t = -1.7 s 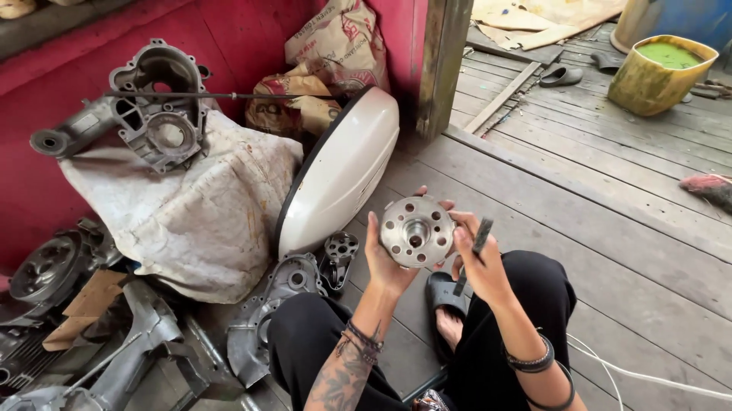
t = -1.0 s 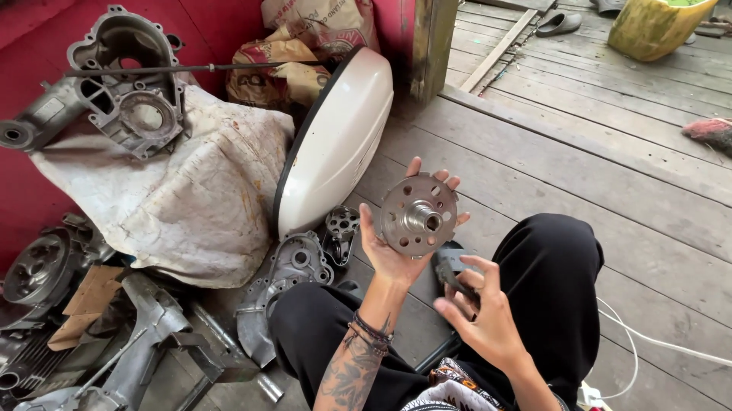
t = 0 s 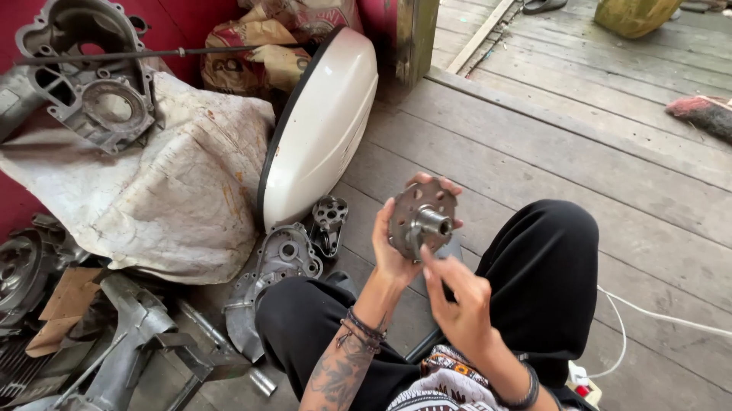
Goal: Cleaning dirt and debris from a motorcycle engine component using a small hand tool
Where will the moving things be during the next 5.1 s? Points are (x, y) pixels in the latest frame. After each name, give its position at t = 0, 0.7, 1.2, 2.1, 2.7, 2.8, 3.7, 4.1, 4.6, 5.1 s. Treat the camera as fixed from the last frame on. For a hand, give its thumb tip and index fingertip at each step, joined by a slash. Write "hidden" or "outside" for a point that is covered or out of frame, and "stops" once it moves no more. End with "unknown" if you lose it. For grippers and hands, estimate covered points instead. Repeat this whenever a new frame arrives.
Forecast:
round perforated metal clutch plate with hub: (422, 220) (423, 221) (427, 225) (415, 220) (409, 220) (413, 221) (398, 222) (398, 224) (399, 225) (390, 220)
small dark wire brush: (426, 258) (424, 266) (425, 253) (420, 251) (415, 260) (418, 249) (406, 248) (405, 248) (407, 258) (401, 267)
left hand: (394, 200)/(429, 180) (401, 201)/(430, 186) (408, 204)/(436, 189) (401, 210)/(418, 191) (398, 213)/(412, 189) (404, 216)/(415, 192) (350, 200)/(392, 207) (360, 194)/(386, 209) (366, 194)/(390, 213) (365, 189)/(379, 207)
right hand: (426, 271)/(421, 253) (425, 280)/(421, 263) (427, 264)/(425, 252) (423, 268)/(418, 249) (414, 280)/(409, 258) (418, 263)/(414, 242) (411, 270)/(404, 246) (408, 272)/(401, 250) (412, 280)/(404, 257) (404, 287)/(397, 266)

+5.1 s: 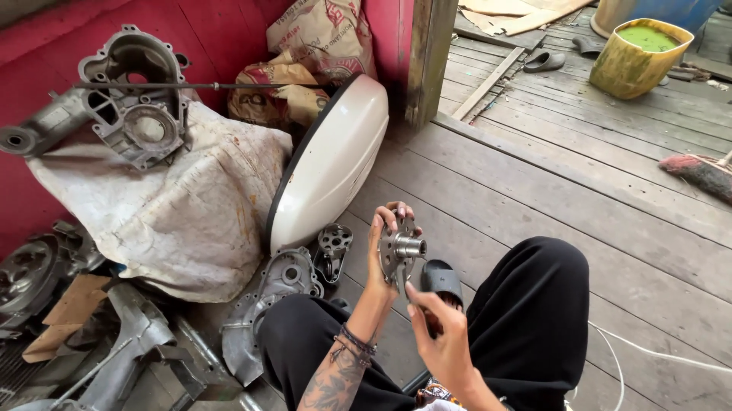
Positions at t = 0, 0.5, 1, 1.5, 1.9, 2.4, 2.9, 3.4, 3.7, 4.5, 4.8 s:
round perforated metal clutch plate with hub: (400, 245) (407, 250) (401, 246) (404, 248) (402, 246) (412, 250) (408, 248) (411, 251) (411, 251) (414, 248) (415, 246)
small dark wire brush: (408, 291) (416, 274) (411, 290) (413, 272) (409, 286) (419, 276) (410, 282) (415, 265) (414, 265) (455, 256) (444, 236)
left hand: (380, 215)/(391, 233) (387, 218)/(399, 236) (383, 214)/(394, 232) (385, 214)/(397, 231) (381, 211)/(393, 230) (394, 217)/(414, 212) (390, 216)/(414, 212) (402, 230)/(424, 223) (394, 226)/(424, 197) (394, 234)/(435, 199) (401, 260)/(435, 195)
right hand: (410, 310)/(404, 289) (418, 290)/(412, 269) (413, 310)/(407, 289) (414, 290)/(410, 270) (411, 304)/(406, 285) (418, 293)/(416, 272) (410, 302)/(406, 281) (418, 284)/(416, 262) (415, 285)/(410, 265) (445, 261)/(448, 248) (445, 239)/(444, 233)

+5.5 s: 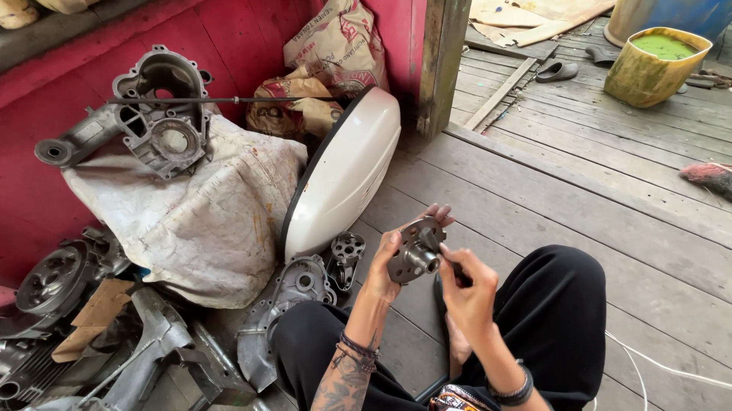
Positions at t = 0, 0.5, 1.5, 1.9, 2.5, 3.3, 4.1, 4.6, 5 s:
round perforated metal clutch plate with hub: (416, 251) (415, 253) (423, 259) (431, 258) (433, 265) (437, 269) (424, 267) stops
small dark wire brush: (444, 253) (451, 265) (457, 261) (462, 262) (464, 268) (473, 259) (457, 256) (448, 261) (457, 248)
left hand: (402, 241)/(439, 208) (408, 271)/(440, 215) (414, 261)/(451, 218) (426, 264)/(457, 218) (431, 269)/(464, 228) (431, 262)/(462, 229) (413, 249)/(450, 222) stops
right hand: (441, 264)/(443, 255) (448, 270)/(452, 263) (453, 269)/(456, 261) (461, 269)/(463, 257) (461, 276)/(466, 266) (466, 264)/(466, 259) (455, 256)/(457, 255) (442, 266)/(448, 265) (458, 254)/(463, 255)

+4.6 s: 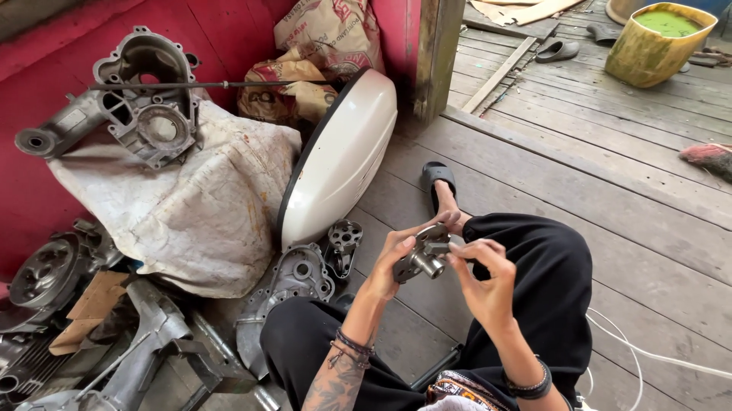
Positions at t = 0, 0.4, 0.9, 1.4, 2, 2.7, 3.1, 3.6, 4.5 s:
small dark wire brush: (451, 249) (460, 235) (458, 242) (452, 252) (456, 250) (475, 240) (466, 246) (473, 238) (474, 242)
right hand: (444, 253)/(450, 252) (461, 241)/(466, 243) (461, 251)/(466, 242) (449, 263)/(453, 250) (452, 263)/(458, 251) (471, 247)/(476, 235) (464, 256)/(468, 247) (473, 247)/(480, 238) (467, 245)/(473, 244)

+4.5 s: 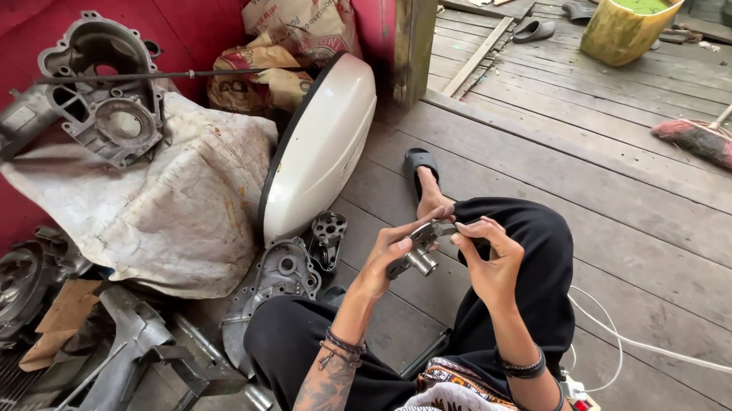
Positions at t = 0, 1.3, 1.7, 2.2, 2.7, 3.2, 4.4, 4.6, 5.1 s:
round perforated metal clutch plate with hub: (415, 249) (411, 249) (417, 252) (417, 252) (416, 255) (419, 249) (455, 259) (459, 260) (465, 270)
small dark wire brush: (457, 229) (454, 230) (453, 237) (452, 237) (447, 239) (457, 234) (508, 259) (513, 260) (518, 262)
left hand: (409, 241)/(444, 205) (406, 239)/(440, 202) (408, 241)/(446, 204) (395, 239)/(445, 208) (391, 240)/(444, 207) (403, 237)/(432, 203) (447, 240)/(441, 250) (444, 246)/(446, 249) (434, 282)/(448, 251)
right hand: (450, 233)/(457, 232) (442, 237)/(446, 234) (439, 244)/(444, 240) (439, 244)/(443, 240) (438, 245)/(445, 240) (452, 238)/(453, 232) (488, 245)/(479, 250) (493, 245)/(484, 251) (501, 246)/(489, 253)

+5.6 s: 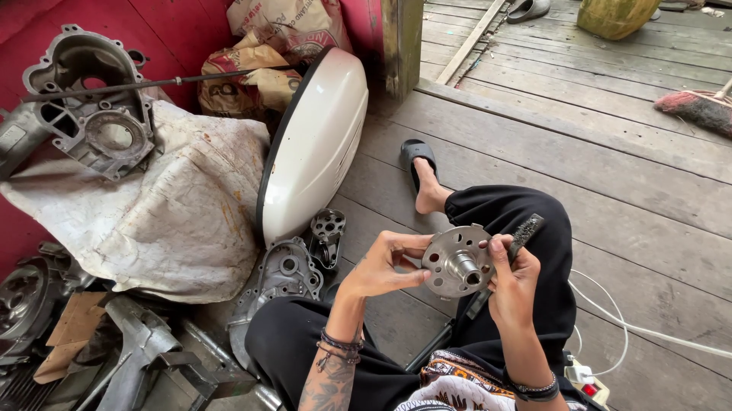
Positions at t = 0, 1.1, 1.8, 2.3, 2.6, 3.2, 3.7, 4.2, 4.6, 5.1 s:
round perforated metal clutch plate with hub: (459, 261) (451, 251) (441, 245) (425, 228) (419, 224) (416, 227) (412, 229) (417, 225) (422, 225) (420, 231)
small dark wire brush: (511, 256) (500, 257) (497, 239) (460, 231) (452, 230) (446, 229) (442, 231) (447, 225) (469, 211) (464, 220)
left hand: (426, 277)/(436, 239) (434, 247)/(429, 239) (427, 227)/(422, 239) (413, 227)/(425, 243) (413, 221)/(411, 250) (418, 223)/(408, 250) (415, 227)/(402, 248) (411, 225)/(419, 232) (418, 229)/(427, 222) (422, 228)/(418, 256)
right hand: (496, 238)/(487, 248) (467, 248)/(472, 263) (470, 242)/(472, 227) (462, 240)/(462, 213) (448, 238)/(444, 223) (444, 240)/(438, 226) (442, 239)/(436, 227) (448, 240)/(447, 226) (468, 222)/(471, 210) (468, 227)/(466, 212)

